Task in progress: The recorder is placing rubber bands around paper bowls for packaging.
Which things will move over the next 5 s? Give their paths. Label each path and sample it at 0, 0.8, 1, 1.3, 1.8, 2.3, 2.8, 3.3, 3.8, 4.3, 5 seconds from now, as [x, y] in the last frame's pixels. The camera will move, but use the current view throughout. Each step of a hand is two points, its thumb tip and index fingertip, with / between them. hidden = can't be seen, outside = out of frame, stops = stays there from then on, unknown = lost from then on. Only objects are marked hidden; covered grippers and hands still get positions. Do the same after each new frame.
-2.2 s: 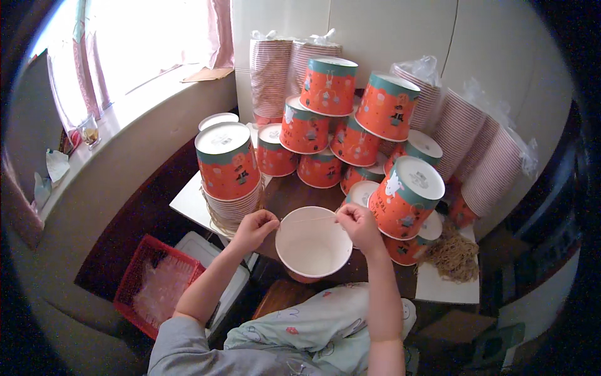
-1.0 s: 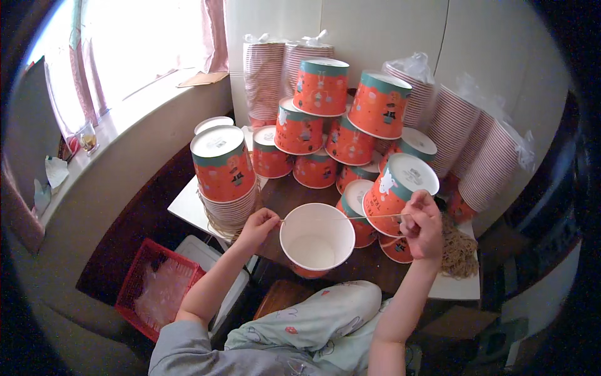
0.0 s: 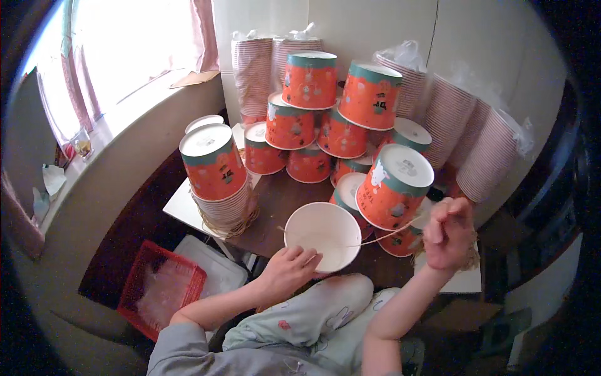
orange paper bowl with teal band: [322, 238] [306, 239] [309, 241] [309, 242] [312, 239] stops
piece of tan twine: [371, 242] [310, 205] [310, 212] [311, 210] [315, 224] [311, 226] [313, 225] [316, 227] [318, 226] [308, 236] [304, 241]
left hand: [308, 273]/[316, 260] [284, 207]/[289, 201] [299, 218]/[306, 225] [301, 228]/[304, 234] [292, 241]/[288, 237] [289, 247]/[283, 240] [288, 271]/[287, 265] [289, 269]/[287, 264] [289, 265]/[286, 259] [257, 244]/[256, 246] [297, 248]/[297, 246]
right hand: [449, 215]/[445, 210] [322, 194]/[306, 186] [324, 195]/[308, 187] [323, 199]/[310, 191] [292, 237]/[289, 231] [296, 243]/[296, 240] [301, 260]/[299, 258] [299, 261]/[297, 259] [298, 260]/[295, 257] [307, 245]/[304, 238] [312, 237]/[308, 239]

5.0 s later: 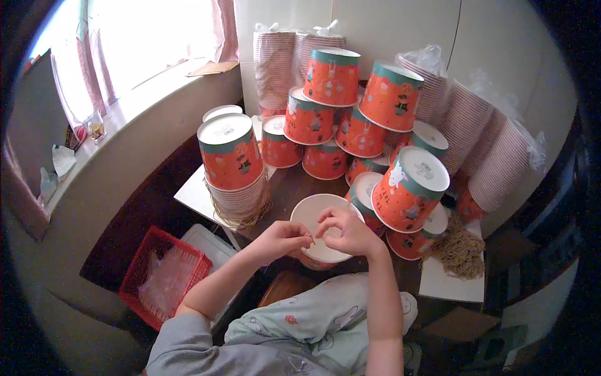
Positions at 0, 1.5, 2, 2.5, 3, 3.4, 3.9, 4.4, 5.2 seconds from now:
piece of tan twine: [317, 237] [320, 236] [319, 240] [316, 242] [317, 239] [317, 240] [318, 237] [307, 243] [306, 244]
left hand: [310, 243]/[311, 242] [299, 242]/[295, 234] [290, 241]/[287, 239] [297, 262]/[297, 257] [293, 249]/[298, 241] [297, 248]/[296, 241] [301, 248]/[302, 243] [295, 246]/[295, 247] [296, 248]/[300, 247]
right hand: [326, 233]/[322, 235] [304, 250]/[300, 234] [304, 249]/[303, 238] [306, 249]/[307, 235] [304, 248]/[308, 236] [304, 246]/[308, 236] [303, 244]/[310, 234] [309, 243]/[309, 238] [306, 242]/[303, 239]

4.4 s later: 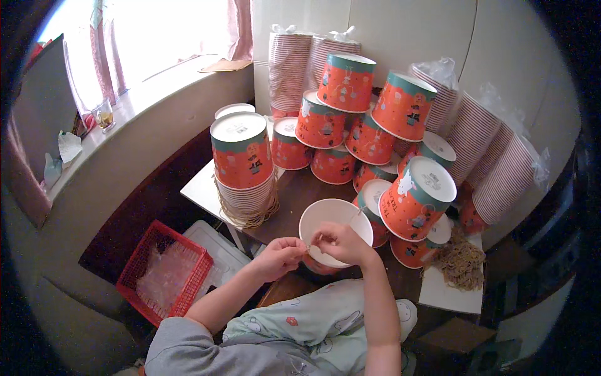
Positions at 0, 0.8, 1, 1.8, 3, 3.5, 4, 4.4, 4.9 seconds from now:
left hand: [302, 247]/[301, 249] [302, 249]/[306, 249] [308, 253]/[308, 245] [300, 239]/[299, 238] [304, 240]/[302, 240] [302, 238]/[300, 237] [300, 235]/[297, 235] [304, 236]/[301, 237] [301, 240]/[297, 236]

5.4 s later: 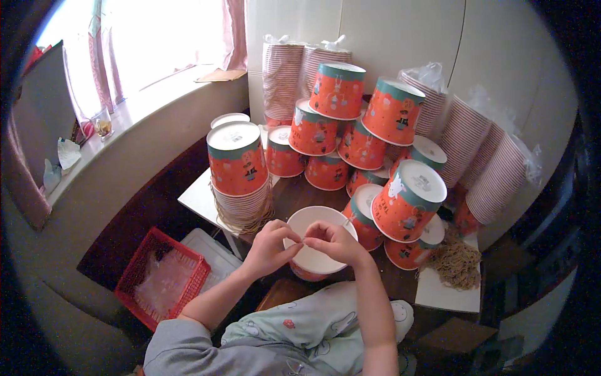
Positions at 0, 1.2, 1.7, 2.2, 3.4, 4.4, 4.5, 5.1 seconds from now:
orange paper bowl with teal band: [321, 243] [318, 242] [316, 234] [322, 239] [334, 248] [239, 136] [239, 140] [238, 156]
piece of tan twine: [304, 242] [311, 235] [313, 233] [315, 237] [314, 242] hidden hidden hidden
left hand: [299, 246]/[296, 240] [293, 261]/[287, 256] [293, 254]/[293, 250] [301, 258]/[301, 250] [306, 242]/[298, 251] [207, 163]/[207, 157] [206, 166]/[207, 159] [238, 159]/[233, 140]
right hand: [307, 241]/[306, 239] [330, 216]/[328, 217] [336, 214]/[336, 218] [334, 215]/[332, 215] [321, 239]/[324, 239] [246, 215]/[244, 208] [247, 218]/[245, 211] [431, 349]/[422, 346]

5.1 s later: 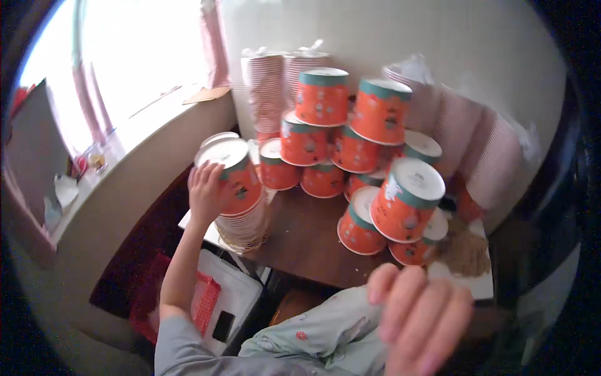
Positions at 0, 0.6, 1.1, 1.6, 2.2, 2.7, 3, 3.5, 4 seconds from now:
orange paper bowl with teal band: [407, 199] [406, 201] [370, 196] [336, 259] [317, 254] [319, 224] [317, 236] [324, 244] [325, 242]
left hand: [230, 182]/[223, 164] [394, 212]/[408, 184] [334, 189]/[332, 174] [302, 250]/[312, 255] [280, 232]/[289, 232] [276, 224]/[293, 225] [279, 231]/[294, 233] [288, 247]/[301, 247] [287, 243]/[299, 244]
right hand: [423, 367]/[414, 363] [524, 331]/[519, 339] [522, 339]/[517, 350] [505, 341]/[503, 347] [465, 365]/[461, 363] [356, 254]/[348, 241] [348, 251]/[341, 236] [343, 247]/[348, 241] [349, 250]/[344, 245]

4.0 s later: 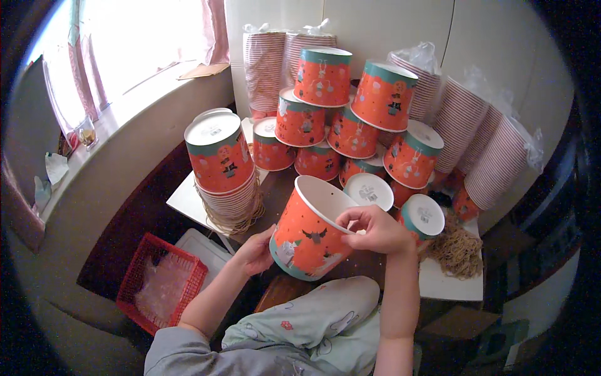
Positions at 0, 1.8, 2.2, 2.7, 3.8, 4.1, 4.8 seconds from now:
orange paper bowl with teal band: [316, 227] [321, 231] [321, 231] [321, 231] [321, 231] [322, 231] [326, 253]
piece of tan twine: hidden hidden hidden [426, 255] [484, 188] [424, 199] [354, 270]
left hand: [276, 226]/[288, 228] [264, 230]/[264, 225] [268, 230]/[271, 221] [273, 232]/[275, 224] [279, 235]/[277, 222] [293, 233]/[288, 209] [288, 253]/[289, 241]
right hand: [341, 238]/[336, 233] [399, 239]/[396, 239] [420, 270]/[419, 266] [418, 270]/[420, 268] [508, 151]/[506, 151] [431, 161]/[431, 158] [301, 257]/[302, 254]

